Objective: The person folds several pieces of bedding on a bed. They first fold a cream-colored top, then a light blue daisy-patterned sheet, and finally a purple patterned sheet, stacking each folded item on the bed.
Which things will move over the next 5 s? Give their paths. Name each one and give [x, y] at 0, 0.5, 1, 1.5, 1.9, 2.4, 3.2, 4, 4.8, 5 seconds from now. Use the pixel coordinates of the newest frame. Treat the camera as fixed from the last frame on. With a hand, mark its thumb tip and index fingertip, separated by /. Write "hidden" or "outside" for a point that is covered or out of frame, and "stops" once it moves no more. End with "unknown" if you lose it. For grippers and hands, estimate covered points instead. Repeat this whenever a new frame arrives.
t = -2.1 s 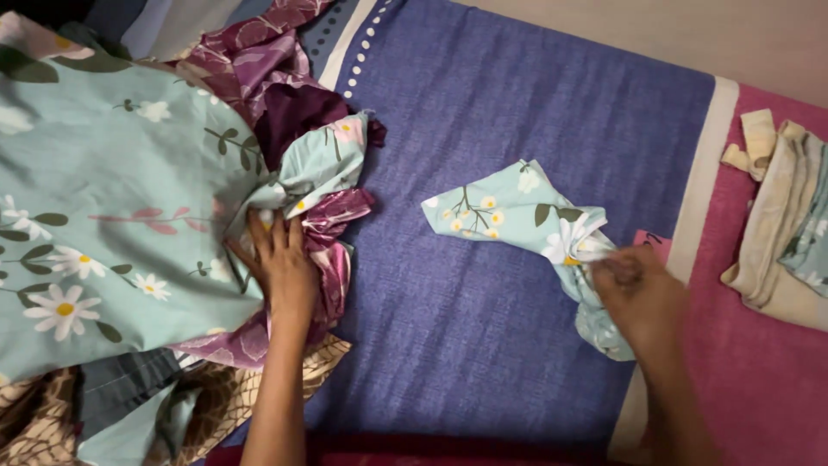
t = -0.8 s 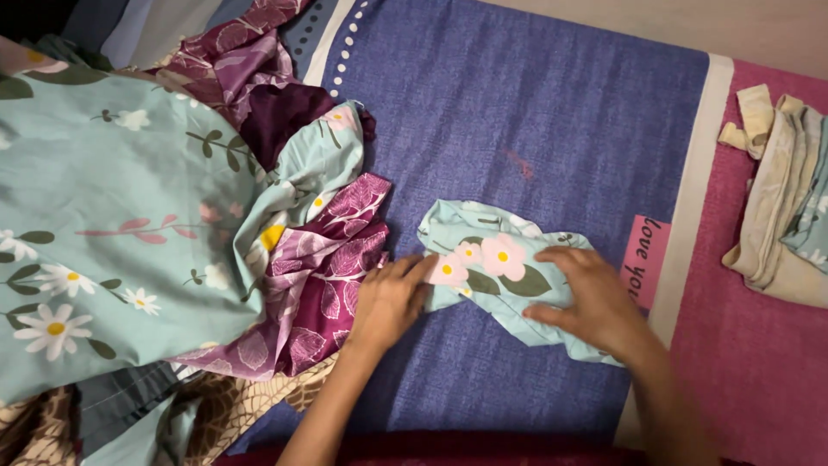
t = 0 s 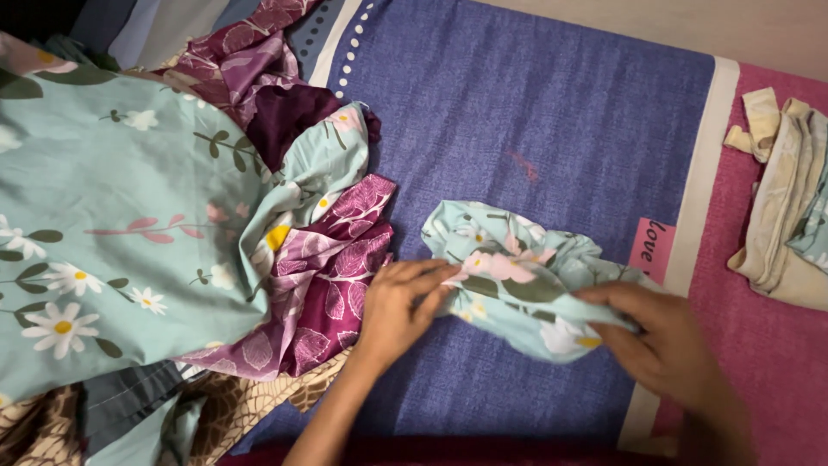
light blue daisy-patterned pillowcase: [524, 278] [516, 269] [625, 205] [547, 192] [530, 256] [527, 258] [530, 250] [572, 291] [544, 236] [542, 266]
left hand: [449, 290]/[460, 262] [388, 251]/[397, 238] [376, 313]/[395, 293] [403, 306]/[428, 297] [422, 323]/[429, 302] [406, 253]/[416, 250] [410, 251]/[408, 246] [375, 322]/[381, 286] [410, 294]/[428, 286] [405, 323]/[422, 319]
right hand: [594, 323]/[580, 297] [654, 276]/[639, 256] [681, 299]/[659, 251] [708, 316]/[682, 290] [691, 312]/[704, 293] [643, 248]/[643, 253] [669, 232]/[657, 242] [729, 317]/[732, 284] [685, 289]/[681, 266] [690, 328]/[682, 311]

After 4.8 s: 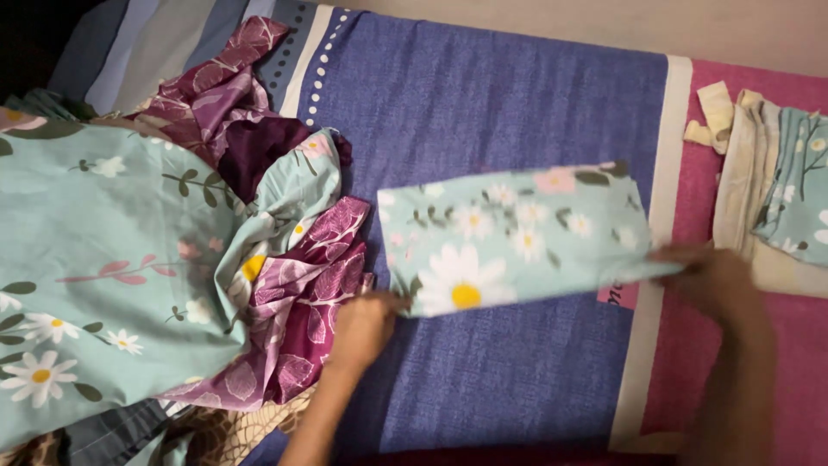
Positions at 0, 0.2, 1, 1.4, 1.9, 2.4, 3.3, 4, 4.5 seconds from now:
light blue daisy-patterned pillowcase: [515, 239] [519, 268] [519, 300] [538, 232] [492, 246] [493, 246] [493, 255] [509, 268] [515, 284]
left hand: [391, 308]/[409, 299] [391, 337]/[407, 332] [402, 275]/[381, 260] [372, 274]/[372, 261] [374, 309]/[382, 295] [389, 303]/[394, 294] [385, 322]/[384, 314] [400, 317]/[375, 293] [458, 300]/[443, 256]
right hand: [660, 278]/[655, 256] [672, 316]/[664, 300] [610, 245]/[638, 238] [699, 227]/[708, 218] [646, 279]/[637, 258] [601, 276]/[599, 264] [605, 301]/[616, 294] [626, 250]/[643, 266] [491, 264]/[518, 222]

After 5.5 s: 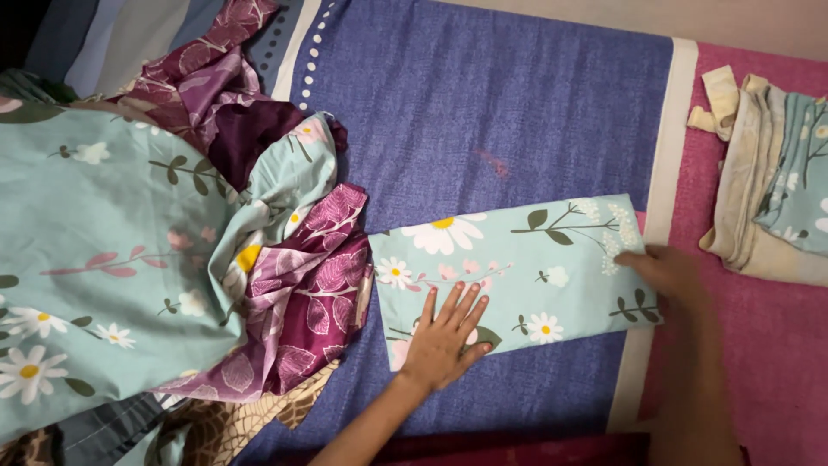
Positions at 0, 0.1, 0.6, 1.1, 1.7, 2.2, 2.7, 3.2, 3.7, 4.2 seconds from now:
light blue daisy-patterned pillowcase: [512, 278] [513, 275] [447, 290] [434, 287] [437, 292] [443, 283] outside [810, 205] stops
light blue daisy-patterned pillowcase: [114, 256] [114, 256] [114, 256] [114, 256] [114, 256] [114, 256] [114, 256] [114, 256] [114, 256] [36, 307]
left hand: [491, 347]/[484, 296] [490, 342]/[485, 293] [414, 289]/[416, 266] [402, 283]/[362, 248] [440, 304]/[421, 260] [423, 309]/[380, 270] [762, 245]/[734, 157] [569, 351]/[565, 300] [255, 333]/[200, 297] [305, 333]/[292, 318]
right hand: [618, 256]/[632, 259] [618, 261]/[623, 261] [430, 393]/[421, 316] [435, 311]/[457, 250] [435, 324]/[448, 263] [483, 282]/[486, 257] [817, 238]/outside [640, 247]/[643, 258] [451, 337]/[453, 309] [405, 360]/[414, 290]

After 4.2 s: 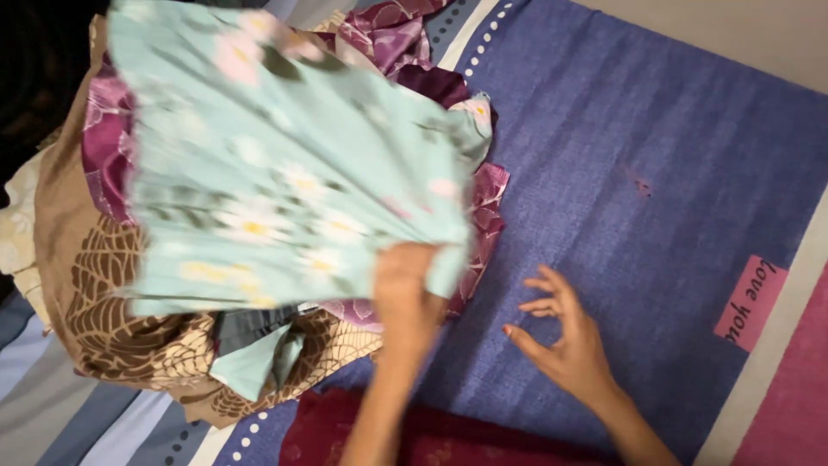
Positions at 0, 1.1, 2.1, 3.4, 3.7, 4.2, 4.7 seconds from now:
light blue daisy-patterned pillowcase: [291, 168] [695, 267] [706, 309] [586, 320] [575, 320] [697, 292] [594, 305]
left hand: [444, 270]/[441, 253] [544, 333]/[550, 281] [549, 339]/[554, 311] [397, 230]/[396, 214] [399, 236]/[398, 223] [487, 341]/[455, 240] [367, 228]/[375, 203]
right hand: [511, 328]/[539, 268] [597, 346]/[623, 298] [632, 328]/[632, 270] [549, 363]/[553, 333] [520, 413]/[520, 377] [784, 330]/[791, 299] [582, 439]/[565, 425]

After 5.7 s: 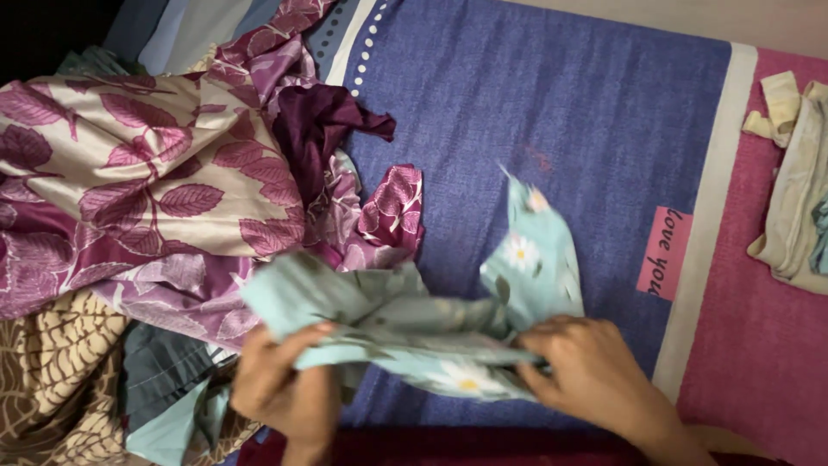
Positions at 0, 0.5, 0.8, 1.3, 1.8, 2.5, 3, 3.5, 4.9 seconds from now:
light blue daisy-patterned pillowcase: [433, 324] [519, 300] [621, 248] [506, 254] [497, 295] [489, 306] [637, 297] [592, 328] [563, 272]
left hand: [328, 329]/[326, 314] [371, 327]/[376, 308] [362, 325]/[361, 315] [344, 412]/[368, 396] [459, 339]/[448, 339] [492, 361]/[495, 361] [391, 307]/[356, 260] [301, 362]/[281, 326] [388, 393]/[411, 393]
right hand: [528, 366]/[523, 353] [571, 330]/[557, 311] [675, 281]/[668, 254] [628, 242]/[630, 222] outside/[504, 447] [570, 369]/[566, 346] unknown

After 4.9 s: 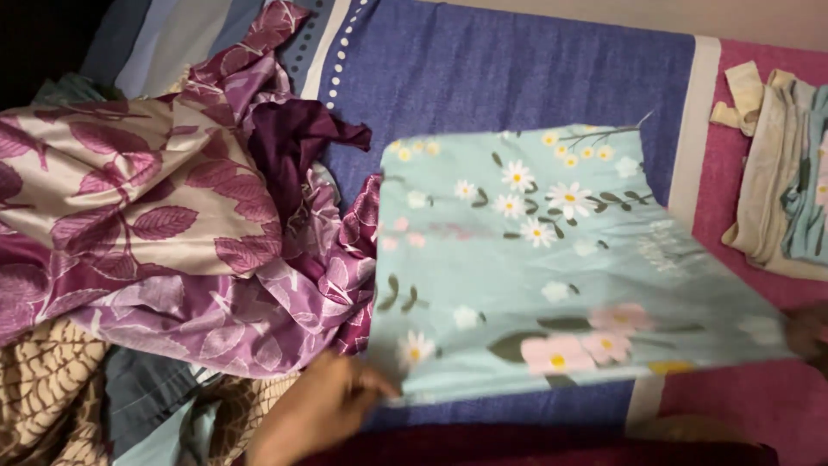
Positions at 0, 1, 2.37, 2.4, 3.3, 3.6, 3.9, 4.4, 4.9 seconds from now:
light blue daisy-patterned pillowcase: [543, 265] [519, 242] [535, 224] [535, 224] [539, 219] [536, 222] [568, 245] outside outside
left hand: [375, 396]/[398, 394] [415, 270]/[379, 233] [395, 278]/[406, 274] [399, 280]/[408, 275] [423, 296]/[413, 275] [428, 291]/[406, 267] [367, 286]/[367, 269] outside unknown
right hand: [741, 305]/[752, 306] [618, 221]/[649, 203] [706, 247]/[695, 224] [703, 250]/[690, 225] [436, 288]/[427, 267] [498, 244]/[498, 228] outside unknown

